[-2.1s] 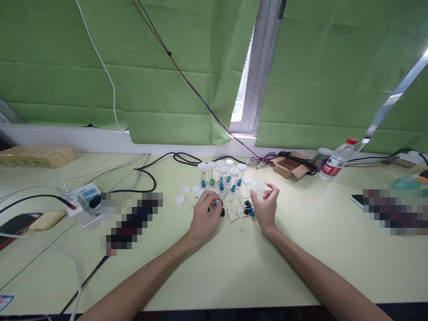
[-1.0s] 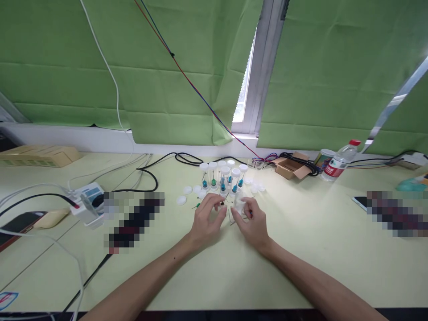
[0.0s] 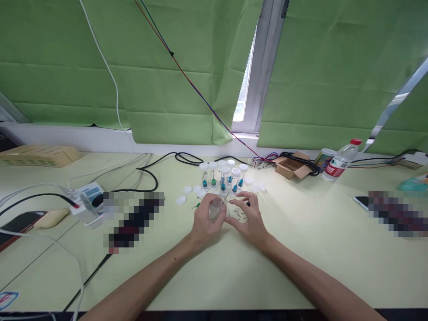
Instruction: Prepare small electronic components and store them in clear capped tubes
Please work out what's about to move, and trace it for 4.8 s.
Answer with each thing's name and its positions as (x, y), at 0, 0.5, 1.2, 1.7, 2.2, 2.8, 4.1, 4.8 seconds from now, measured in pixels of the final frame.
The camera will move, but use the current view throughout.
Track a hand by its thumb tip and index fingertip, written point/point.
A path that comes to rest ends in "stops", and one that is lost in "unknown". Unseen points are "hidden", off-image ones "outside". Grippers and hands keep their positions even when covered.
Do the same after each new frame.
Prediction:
black component with metal lead: hidden hidden (229, 215) (229, 213) (229, 212) (238, 208) (240, 215) (240, 212)
left hand: (223, 208)/(221, 203) (223, 208)/(221, 203) (225, 209)/(224, 206) (224, 208)/(224, 205) (224, 208)/(224, 205) (224, 210)/(224, 207) (226, 219)/(232, 214) (226, 218)/(231, 212)
right hand: (227, 216)/(228, 203) (225, 222)/(220, 209) (234, 211)/(227, 209) (236, 209)/(228, 207) (238, 210)/(228, 206) (250, 205)/(243, 200) (248, 207)/(246, 202) (252, 204)/(253, 199)

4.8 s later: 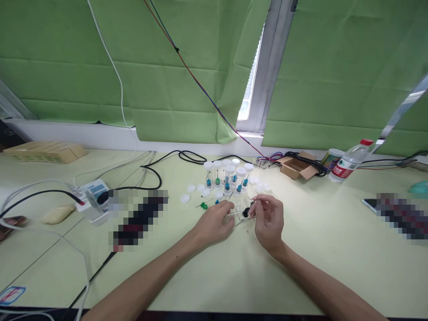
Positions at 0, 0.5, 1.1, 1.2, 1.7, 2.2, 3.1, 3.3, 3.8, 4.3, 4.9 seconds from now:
black component with metal lead: (246, 212) (240, 211) (229, 210) stops
left hand: (231, 218)/(236, 211) (231, 218)/(236, 214) (231, 214)/(233, 210) (231, 214)/(233, 210) (232, 215)/(233, 210) (232, 216)/(235, 211) (232, 214)/(239, 197) (231, 213)/(240, 197) (232, 214)/(240, 197) (232, 214)/(239, 197) (232, 214)/(240, 201)
right hand: (259, 204)/(260, 200) (257, 204)/(255, 199) (250, 203)/(248, 200) (249, 203)/(247, 201) (246, 200)/(247, 201) (247, 199)/(249, 201) (248, 199)/(248, 201) (248, 199)/(248, 202) (245, 202)/(245, 209) stops

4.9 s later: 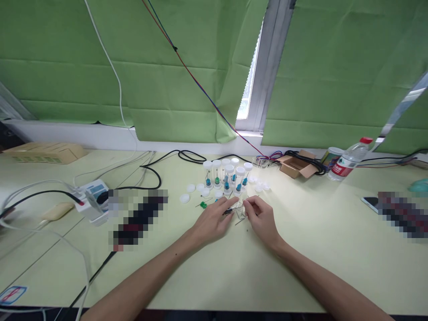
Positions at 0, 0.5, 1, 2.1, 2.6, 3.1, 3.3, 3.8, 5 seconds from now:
right hand: (245, 202)/(245, 209) (247, 200)/(246, 207) (248, 200)/(248, 209) (244, 199)/(246, 210) (242, 201)/(235, 203) (241, 204)/(236, 205) (240, 205)/(236, 206) (239, 207)/(234, 206) (240, 208)/(240, 199)

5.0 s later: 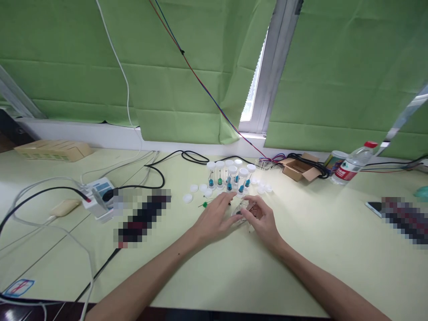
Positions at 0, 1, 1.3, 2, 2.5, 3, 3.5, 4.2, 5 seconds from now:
clear plastic tube: (237, 209) (237, 210) (235, 209) (234, 208) (234, 208) (235, 205) (231, 202) (226, 196) (228, 201)
black component with metal lead: hidden (237, 211) (235, 210) (234, 209) (234, 209) (234, 208) (229, 202) (222, 196) (224, 202)
left hand: (240, 215)/(239, 195) (191, 201)/(195, 186) (189, 200)/(195, 185) (201, 191)/(210, 178) (220, 191)/(222, 189) (238, 209)/(232, 198) (233, 206)/(230, 197) (226, 200)/(224, 192) (230, 205)/(230, 197)
right hand: (243, 208)/(243, 199) (236, 216)/(235, 210) (239, 218)/(235, 205) (243, 210)/(240, 208) (245, 209)/(242, 213) (247, 210)/(243, 213) (246, 206)/(243, 208) (247, 213)/(244, 213) (248, 209)/(245, 211)

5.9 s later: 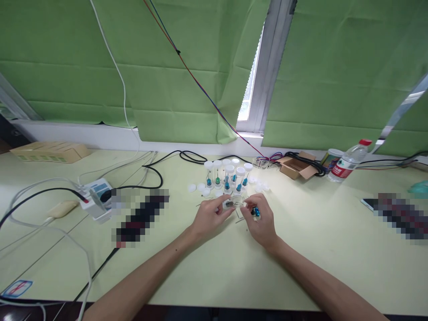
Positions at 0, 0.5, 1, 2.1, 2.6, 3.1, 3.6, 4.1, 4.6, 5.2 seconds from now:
clear plastic tube: (231, 204) (239, 210) (242, 213) (238, 215) (238, 214) (238, 214) (238, 213) (237, 213) stops
black component with metal lead: (229, 204) hidden hidden (244, 222) (244, 221) (243, 221) (242, 222) stops
left hand: (232, 208)/(231, 198) (239, 215)/(239, 205) (227, 195)/(232, 192) (237, 208)/(242, 200) (235, 205)/(241, 194) (236, 204)/(240, 192) (239, 205)/(242, 194) (238, 204)/(241, 193) (238, 203)/(241, 194) (235, 202)/(237, 196)
right hand: (244, 206)/(244, 204) (241, 209)/(241, 201) (238, 214)/(237, 206) (234, 215)/(230, 206) (235, 214)/(231, 199) (235, 215)/(231, 197) (236, 213)/(231, 197) (235, 213)/(229, 210) (235, 212)/(229, 209) (233, 211)/(228, 202)

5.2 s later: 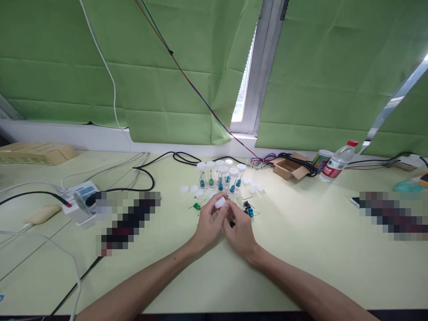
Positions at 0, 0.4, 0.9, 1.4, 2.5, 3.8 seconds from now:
clear plastic tube: (227, 214) (227, 212) (227, 213) (228, 212) (262, 190) (264, 186)
white tube cap: (220, 202) (222, 200) (220, 201) (222, 201) (265, 179) (266, 178)
left hand: (228, 204)/(230, 198) (231, 209)/(229, 194) (229, 209)/(228, 194) (231, 209)/(230, 194) (229, 213)/(232, 213) (233, 221)/(236, 224)
right hand: (225, 213)/(220, 204) (223, 213)/(225, 198) (225, 214)/(223, 197) (225, 214)/(225, 197) (259, 186)/(263, 182) (246, 198)/(242, 195)

